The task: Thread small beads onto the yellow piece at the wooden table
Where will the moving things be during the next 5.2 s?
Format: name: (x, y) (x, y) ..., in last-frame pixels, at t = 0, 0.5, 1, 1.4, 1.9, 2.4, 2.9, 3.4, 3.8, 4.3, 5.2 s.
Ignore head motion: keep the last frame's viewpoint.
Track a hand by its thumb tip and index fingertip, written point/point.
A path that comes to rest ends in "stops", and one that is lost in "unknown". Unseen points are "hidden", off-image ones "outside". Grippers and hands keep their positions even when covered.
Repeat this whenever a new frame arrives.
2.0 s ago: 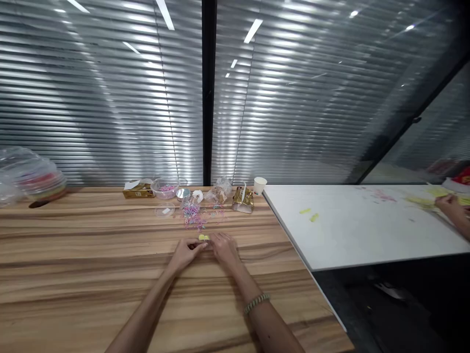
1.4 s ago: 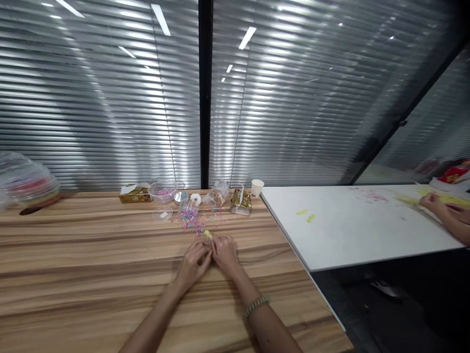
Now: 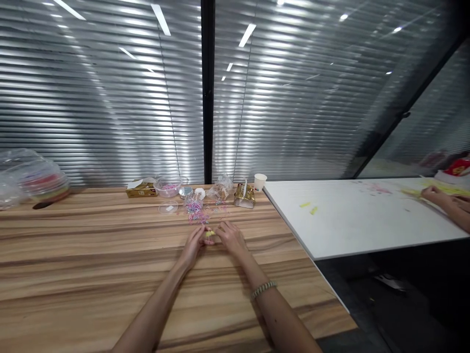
small yellow ribbon piece with beaded string: (210, 233) (208, 235) (210, 235) (216, 227) (217, 223) (218, 224) (218, 225) (213, 227) (214, 223) (214, 225) (214, 228)
right hand: (217, 234)/(212, 231) (214, 237)/(211, 239) (213, 236)/(209, 237) (214, 228)/(209, 233) (220, 226)/(216, 230) (220, 227)/(215, 220) (213, 234)/(209, 234) (212, 233)/(207, 232) (211, 234)/(207, 231) (211, 234)/(209, 235) (212, 234)/(209, 235)

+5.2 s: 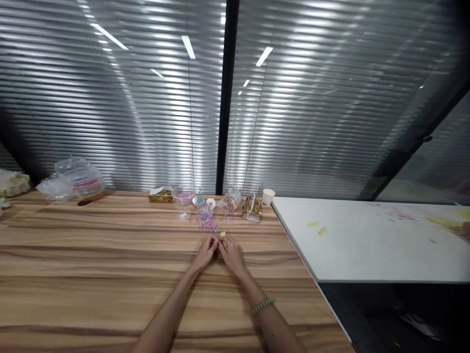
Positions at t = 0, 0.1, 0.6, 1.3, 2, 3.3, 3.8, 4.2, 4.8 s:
left hand: (219, 237)/(219, 242) (218, 237)/(218, 241) (216, 236)/(216, 241) (221, 238)/(222, 242) (219, 238)/(220, 243) (222, 238)/(225, 236) (220, 238)/(221, 231) (215, 233)/(215, 230) (219, 239)/(217, 232)
right hand: (221, 240)/(218, 240) (220, 240)/(217, 241) (220, 239)/(218, 241) (223, 239)/(221, 241) (221, 240)/(220, 244) (223, 238)/(220, 239) (219, 236)/(216, 235) (219, 236)/(215, 229) (221, 236)/(216, 236)

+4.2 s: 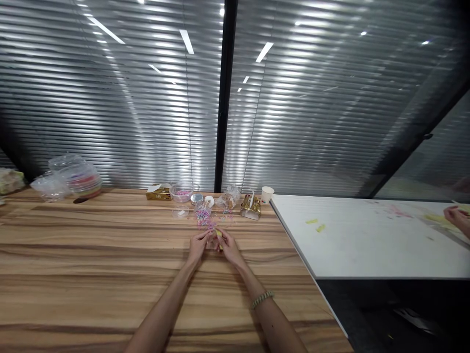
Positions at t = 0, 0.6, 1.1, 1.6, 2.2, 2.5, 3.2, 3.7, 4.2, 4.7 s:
left hand: (213, 233)/(213, 230) (216, 239)/(215, 232) (217, 237)/(215, 237) (217, 236)/(217, 237) (215, 234)/(216, 234) (217, 236)/(217, 236) (218, 238)/(217, 237) (218, 238)/(216, 238) (218, 238)/(216, 240) (218, 237)/(215, 242)
right hand: (217, 236)/(213, 229) (219, 236)/(214, 236) (217, 239)/(213, 244) (218, 239)/(212, 241) (217, 240)/(212, 240) stops

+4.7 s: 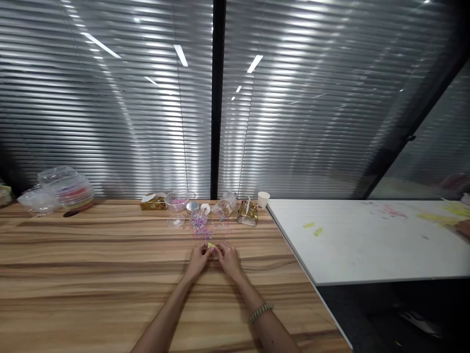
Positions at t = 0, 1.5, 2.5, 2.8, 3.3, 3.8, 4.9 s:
left hand: (215, 247)/(212, 252) (215, 247)/(213, 252) (215, 248)/(213, 252) (214, 248)/(213, 251) (213, 247)/(213, 249) (213, 246)/(215, 243) (213, 246)/(212, 243)

